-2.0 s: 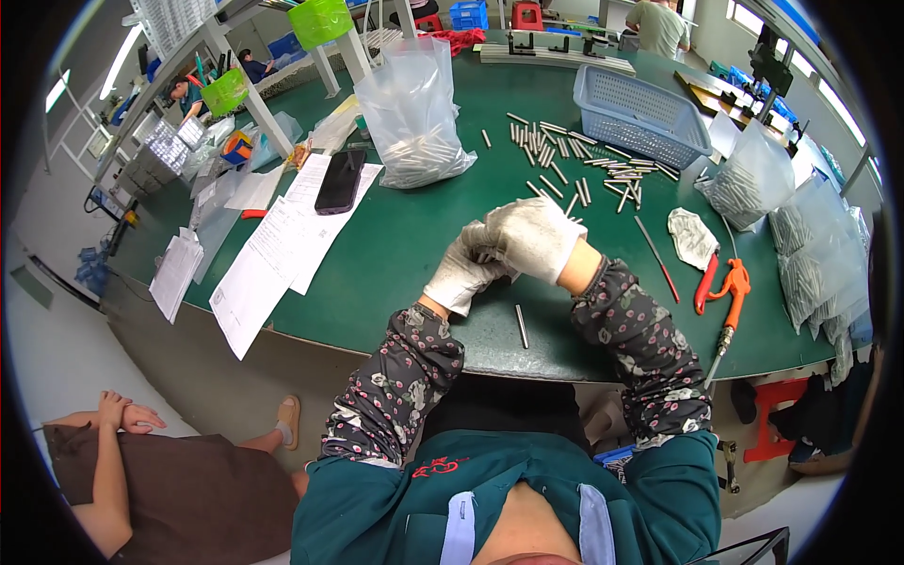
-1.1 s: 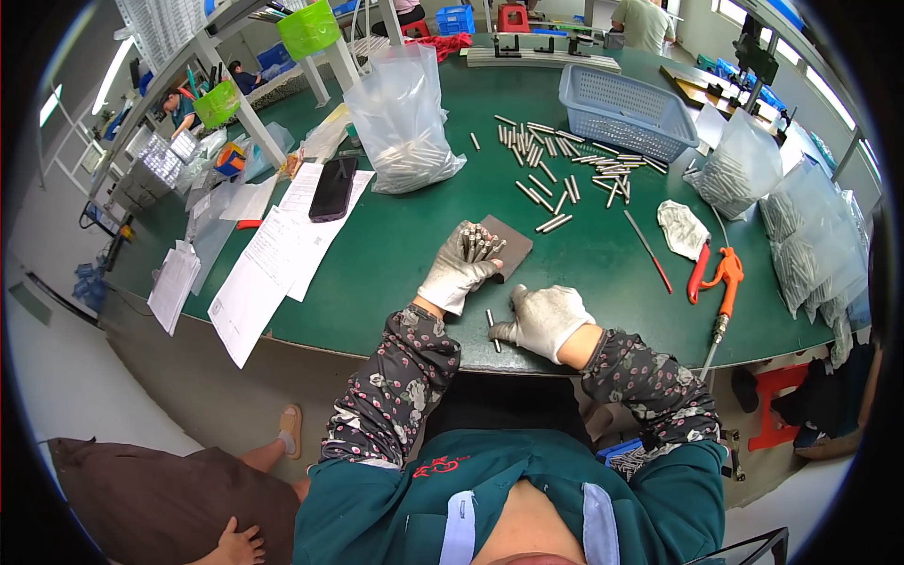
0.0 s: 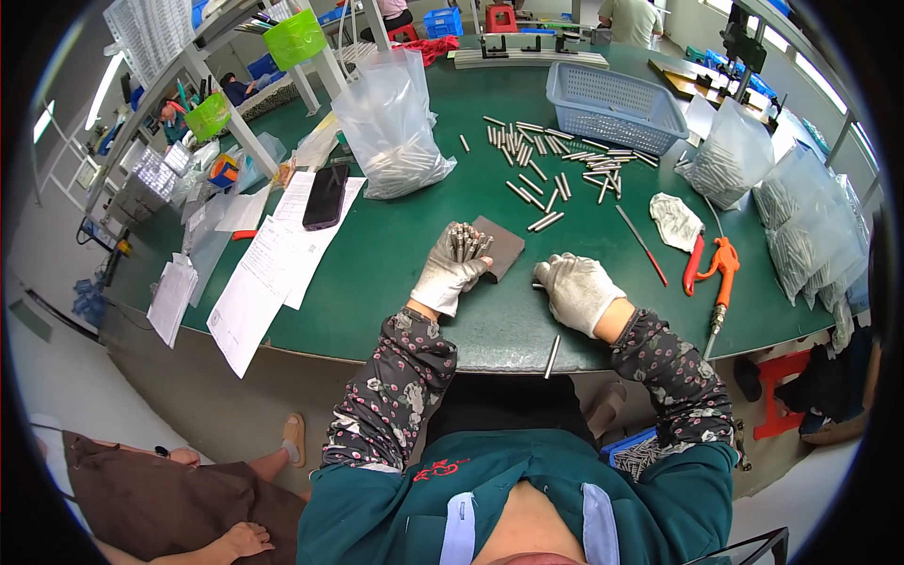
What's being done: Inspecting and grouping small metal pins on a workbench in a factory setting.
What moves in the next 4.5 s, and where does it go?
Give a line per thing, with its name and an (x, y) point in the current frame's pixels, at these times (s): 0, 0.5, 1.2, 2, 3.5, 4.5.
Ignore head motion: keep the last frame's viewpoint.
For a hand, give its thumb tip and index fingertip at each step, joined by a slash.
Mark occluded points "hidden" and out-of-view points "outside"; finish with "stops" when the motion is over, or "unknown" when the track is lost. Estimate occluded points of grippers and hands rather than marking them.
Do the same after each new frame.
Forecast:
right hand: (556, 290)/(552, 282) (557, 357)/(548, 346) (601, 169)/(597, 158) (608, 104)/(610, 93) (496, 237)/(490, 228) (544, 202)/(539, 192)

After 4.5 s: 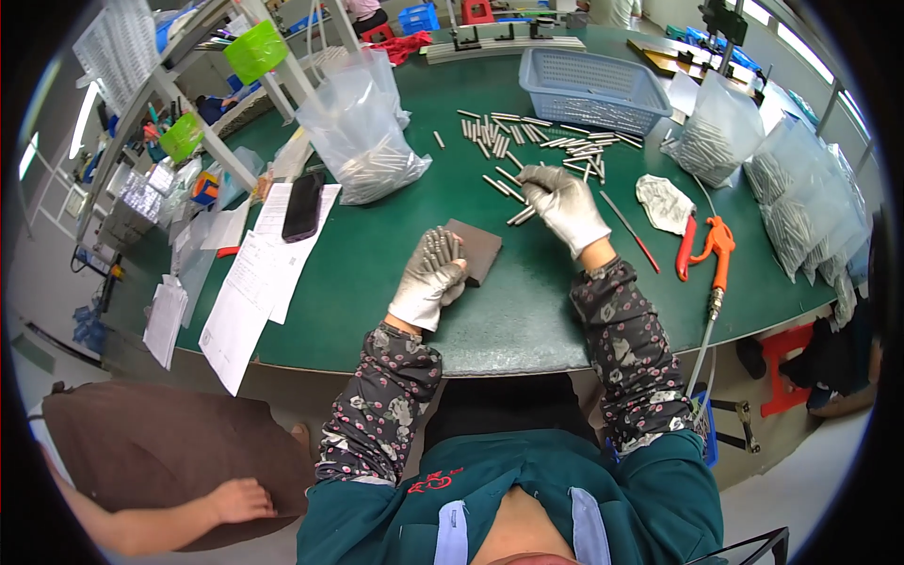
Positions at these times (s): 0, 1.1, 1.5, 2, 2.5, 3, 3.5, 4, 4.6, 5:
bundle of metal pins: (441, 250) (435, 245) (435, 249) (431, 249) (433, 251) (434, 251) (408, 247) (415, 252) (422, 245) (441, 247)
metal pin: (518, 215) (481, 238) hidden hidden hidden hidden hidden hidden hidden hidden
metal pin: (525, 218) (485, 239) hidden hidden hidden hidden hidden hidden hidden hidden
left hand: (465, 262)/(457, 243) (449, 251)/(449, 236) (458, 263)/(451, 241) (461, 265)/(448, 242) (457, 266)/(446, 244) (454, 270)/(445, 242) (419, 253)/(423, 238) (420, 254)/(433, 241) (439, 251)/(439, 232) (464, 256)/(454, 248)
right hand: (524, 194)/(518, 184) (500, 239)/(499, 227) (474, 256)/(463, 243) (464, 250)/(461, 248) (463, 260)/(462, 253) (463, 260)/(464, 250) (540, 143)/(538, 148) (608, 91)/(605, 89) (557, 184)/(568, 180) (489, 230)/(489, 227)

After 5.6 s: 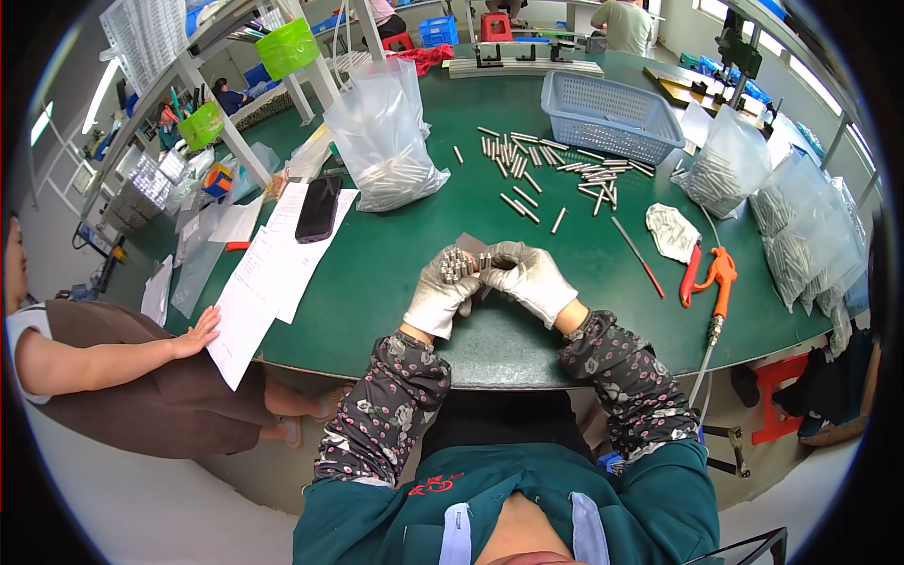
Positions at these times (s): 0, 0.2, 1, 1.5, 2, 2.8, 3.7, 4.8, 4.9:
bundle of metal pins: (458, 264) (458, 267) (458, 266) (414, 260) (419, 260) (424, 261) (447, 256) stops
left hand: (479, 278)/(473, 268) (479, 279)/(473, 268) (485, 283)/(486, 258) (422, 254)/(421, 242) (425, 251)/(430, 247) (434, 256)/(430, 248) (467, 254)/(461, 247) stops
right hand: (481, 275)/(480, 264) (481, 279)/(483, 267) (473, 267)/(471, 248) (563, 216)/(572, 217) (537, 181)/(529, 174) (529, 209)/(523, 205) (508, 225)/(514, 229) (468, 253)/(469, 238) (468, 255)/(470, 240)

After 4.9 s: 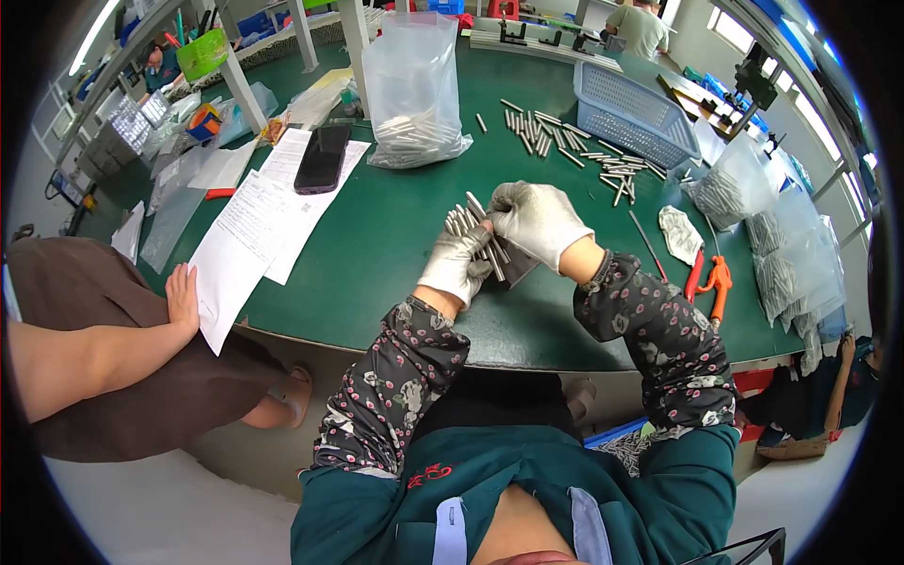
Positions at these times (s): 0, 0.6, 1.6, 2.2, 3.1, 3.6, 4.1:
bundle of metal pins: (470, 227) (533, 241) (568, 271) (563, 275) (561, 281) (559, 273) (561, 272)
left hand: (486, 222)/(478, 214) (559, 263)/(543, 233) (578, 291)/(579, 261) (574, 299)/(575, 266) (567, 303)/(581, 260) (567, 296)/(576, 250) (571, 295)/(578, 241)
right hand: (493, 226)/(494, 210) (576, 257)/(571, 235) (576, 319)/(580, 321) (584, 284)/(584, 274) (578, 293)/(578, 280) (579, 285)/(578, 273) (597, 270)/(590, 260)

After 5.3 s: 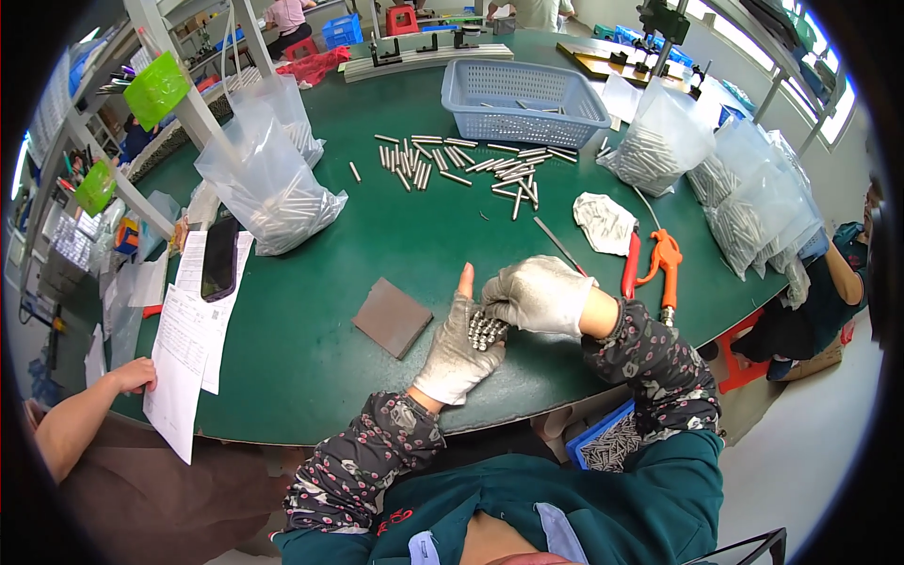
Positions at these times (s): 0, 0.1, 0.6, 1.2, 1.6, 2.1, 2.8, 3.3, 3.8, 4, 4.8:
bundle of metal pins: (486, 329) (487, 329) (485, 325) (488, 326) (487, 329) (488, 327) (489, 326) (487, 325) (485, 313) (476, 308) (475, 317)
metal pin: hidden hidden (490, 306) (555, 108) hidden hidden hidden hidden hidden hidden hidden
left hand: (499, 348)/(460, 270) (496, 344)/(460, 266) (496, 341)/(459, 263) (499, 344)/(466, 267) (498, 349)/(469, 268) (500, 345)/(472, 266) (500, 345)/(474, 267) (496, 345)/(473, 269) (496, 338)/(471, 256) (488, 330)/(466, 254) (492, 339)/(469, 258)
right hand: (496, 311)/(492, 305) (495, 309)/(492, 306) (499, 312)/(494, 305) (575, 106)/(574, 107) (579, 102)/(579, 98) (540, 201)/(531, 197) (533, 201)/(530, 196) (535, 210)/(535, 205) (527, 195)/(532, 195) (500, 310)/(497, 299) (495, 322)/(490, 298)

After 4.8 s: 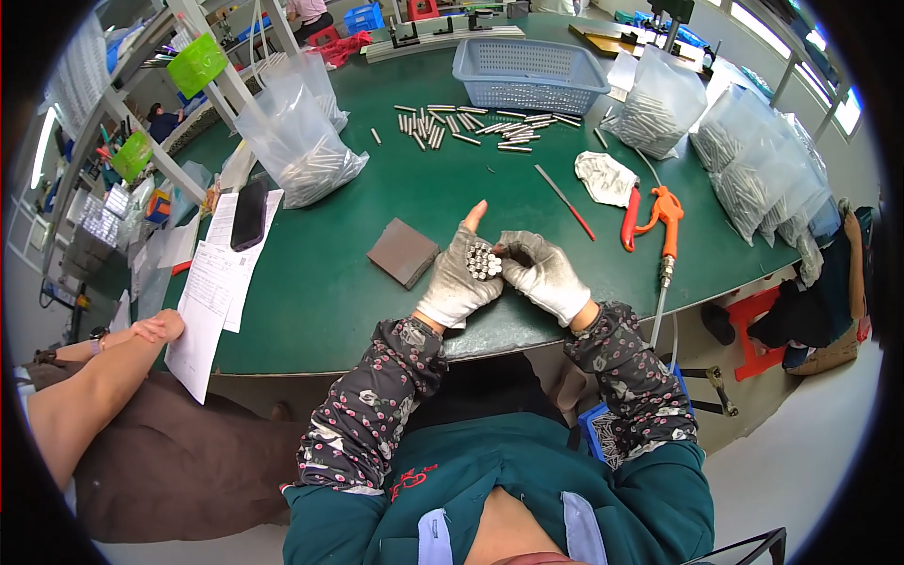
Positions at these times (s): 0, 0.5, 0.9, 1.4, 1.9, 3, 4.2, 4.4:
bundle of metal pins: (483, 261) (470, 258) (501, 259) (524, 269) (537, 281) hidden hidden hidden
left hand: (499, 284)/(478, 206) (492, 278)/(446, 199) (523, 270)/(506, 223) (527, 247)/(525, 232) (539, 247)/(546, 236) (523, 256)/(523, 248) (541, 263)/(549, 248) (544, 273)/(550, 261)
right hand: (501, 265)/(497, 245) (497, 261)/(488, 244) (530, 220)/(504, 230) (552, 232)/(515, 234) (572, 247)/(560, 253) (600, 264)/(611, 269) (573, 267)/(562, 279) (535, 267)/(520, 281)

